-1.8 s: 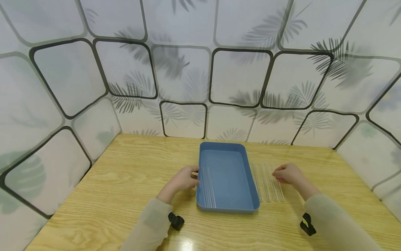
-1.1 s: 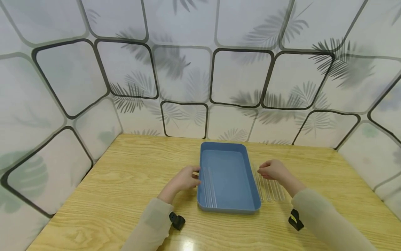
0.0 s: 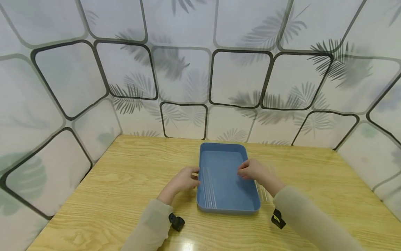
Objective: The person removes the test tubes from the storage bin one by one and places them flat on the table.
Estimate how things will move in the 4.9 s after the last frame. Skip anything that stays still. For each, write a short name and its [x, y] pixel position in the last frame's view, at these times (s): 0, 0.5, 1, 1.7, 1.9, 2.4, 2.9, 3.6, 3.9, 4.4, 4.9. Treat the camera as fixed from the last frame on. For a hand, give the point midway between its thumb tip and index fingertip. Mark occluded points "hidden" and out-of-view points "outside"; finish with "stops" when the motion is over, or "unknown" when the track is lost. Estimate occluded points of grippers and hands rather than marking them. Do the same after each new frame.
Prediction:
right hand: [238, 172] [234, 175] [230, 177] [218, 183] [215, 185] [211, 186] [208, 185] [205, 185] stops

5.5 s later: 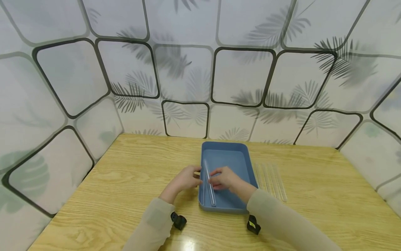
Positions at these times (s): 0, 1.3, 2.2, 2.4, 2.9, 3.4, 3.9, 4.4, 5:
clear glass test tube: [209, 183] [230, 174] [246, 175] [248, 175] [255, 176] [264, 178] [272, 180] [279, 181] [287, 180]
right hand: [208, 178] [229, 170] [245, 169] [247, 169] [254, 170] [261, 172] [269, 173] [276, 175] [285, 176]

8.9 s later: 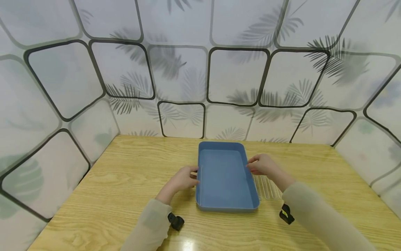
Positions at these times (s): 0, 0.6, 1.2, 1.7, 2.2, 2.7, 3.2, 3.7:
right hand: [246, 165] [228, 168] [218, 175] [211, 182] [205, 183] [201, 184] stops

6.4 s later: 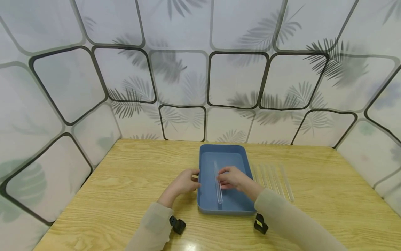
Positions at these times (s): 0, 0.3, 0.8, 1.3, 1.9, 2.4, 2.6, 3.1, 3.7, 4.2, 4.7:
clear glass test tube: [218, 183] [223, 182] [229, 182] [231, 179] [240, 177] [246, 176] [249, 176] [261, 178] [276, 181] [289, 180] [295, 183]
right hand: [217, 176] [221, 175] [228, 176] [230, 173] [239, 170] [245, 169] [248, 170] [259, 170] [274, 171] [289, 173] [293, 177]

